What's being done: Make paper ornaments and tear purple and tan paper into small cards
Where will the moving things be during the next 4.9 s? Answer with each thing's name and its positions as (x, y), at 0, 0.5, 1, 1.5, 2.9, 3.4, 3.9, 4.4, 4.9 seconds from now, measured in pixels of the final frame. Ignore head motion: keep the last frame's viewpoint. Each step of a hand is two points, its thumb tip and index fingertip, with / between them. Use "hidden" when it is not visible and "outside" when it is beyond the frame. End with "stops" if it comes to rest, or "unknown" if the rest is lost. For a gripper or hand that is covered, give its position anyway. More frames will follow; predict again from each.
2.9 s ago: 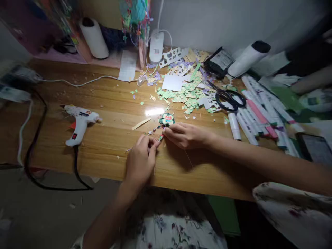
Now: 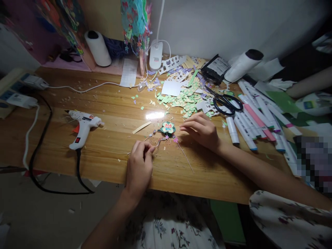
left hand: (151, 147)/(153, 151) (157, 149)/(156, 151) (153, 155)/(149, 149) (149, 166)/(147, 162) (180, 142)/(176, 144) (180, 143)/(177, 146) (176, 143)/(174, 144) (178, 145)/(171, 147) (179, 144)/(173, 146)
right hand: (181, 130)/(181, 130) (169, 133)/(165, 123) (168, 128)/(166, 121) (181, 149)/(185, 146) (185, 140)/(186, 145) stops

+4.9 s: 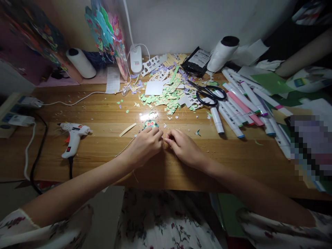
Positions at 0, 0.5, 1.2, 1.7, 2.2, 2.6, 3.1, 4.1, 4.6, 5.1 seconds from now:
left hand: (161, 142)/(157, 144) (159, 139)/(157, 144) (161, 146)/(164, 141) (160, 149)/(162, 146) (161, 149)/(163, 146) (161, 149)/(164, 148) (161, 149)/(163, 146) (159, 148)/(161, 145) (158, 148)/(160, 145) (155, 148)/(156, 148)
right hand: (167, 138)/(169, 144) (167, 138)/(168, 142) (166, 143)/(168, 145) (167, 136)/(166, 137) (163, 142)/(165, 141) (163, 143)/(163, 142) (164, 142)/(162, 140) (163, 142)/(161, 140) (162, 134)/(159, 132) (168, 139)/(161, 137)

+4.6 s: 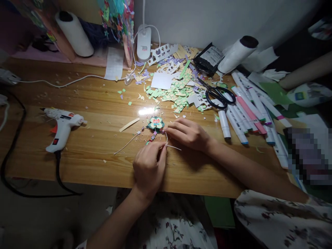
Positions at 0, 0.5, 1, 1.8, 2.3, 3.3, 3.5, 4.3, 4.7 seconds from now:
left hand: (164, 148)/(167, 145) (161, 149)/(162, 149) (165, 152)/(167, 152) (167, 152)/(168, 152) (167, 156)/(169, 155) (160, 167)/(164, 164) (158, 175)/(163, 171) (123, 176)/(126, 174) (65, 151)/(45, 150)
right hand: (169, 133)/(165, 131) (176, 139)/(168, 136) (174, 134)/(167, 132) (169, 138)/(163, 136) (170, 138)/(164, 138) (167, 134)/(159, 132) (167, 133)/(160, 132) (168, 138)/(162, 140) (174, 138)/(167, 140)

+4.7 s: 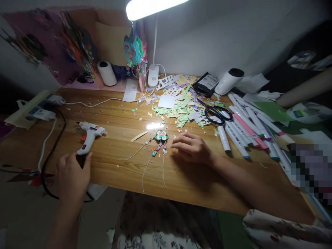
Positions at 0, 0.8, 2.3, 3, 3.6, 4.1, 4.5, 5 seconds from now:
large black scissors: (213, 112) (213, 112) hidden (158, 158) stops
white hot glue gun: (90, 135) (80, 129) stops
left hand: (91, 154)/(77, 153) (83, 139)/(75, 142) (137, 149)/(139, 150) stops
right hand: (178, 148)/(171, 149) (194, 149)/(184, 146) unknown

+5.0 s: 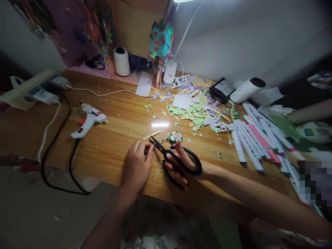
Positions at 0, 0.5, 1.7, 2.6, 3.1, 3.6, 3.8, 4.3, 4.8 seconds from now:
large black scissors: (174, 158) (175, 157) (211, 191) (189, 178) (190, 178) (188, 178) (186, 175) stops
left hand: (151, 147)/(153, 148) (152, 147)/(153, 148) (163, 165)/(161, 168) (161, 162)/(162, 163) (160, 161)/(161, 162) stops
right hand: (177, 141)/(170, 169) (179, 138)/(170, 168) (207, 172)/(200, 207) (189, 164)/(184, 192) (192, 161)/(186, 189) (190, 162)/(183, 189) (190, 159)/(182, 187) (190, 159)/(181, 188) (190, 158)/(179, 188)

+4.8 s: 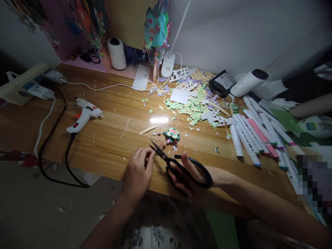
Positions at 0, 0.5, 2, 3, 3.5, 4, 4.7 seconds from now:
large black scissors: (178, 168) (178, 168) (180, 169) (223, 169) (219, 171) (212, 187) (197, 186)
short white string offcut: hidden hidden (144, 169) (128, 125) stops
left hand: (153, 154)/(155, 155) (153, 154)/(155, 155) (145, 152)/(146, 152) (172, 157)/(170, 161) (169, 159)/(167, 156) (163, 161)/(164, 161) (159, 159)/(158, 160)
right hand: (184, 152)/(173, 181) (183, 154)/(174, 181) (186, 156)/(174, 185) (250, 155)/(213, 182) (241, 155)/(207, 183) (212, 169)/(202, 202) (200, 173)/(190, 202)

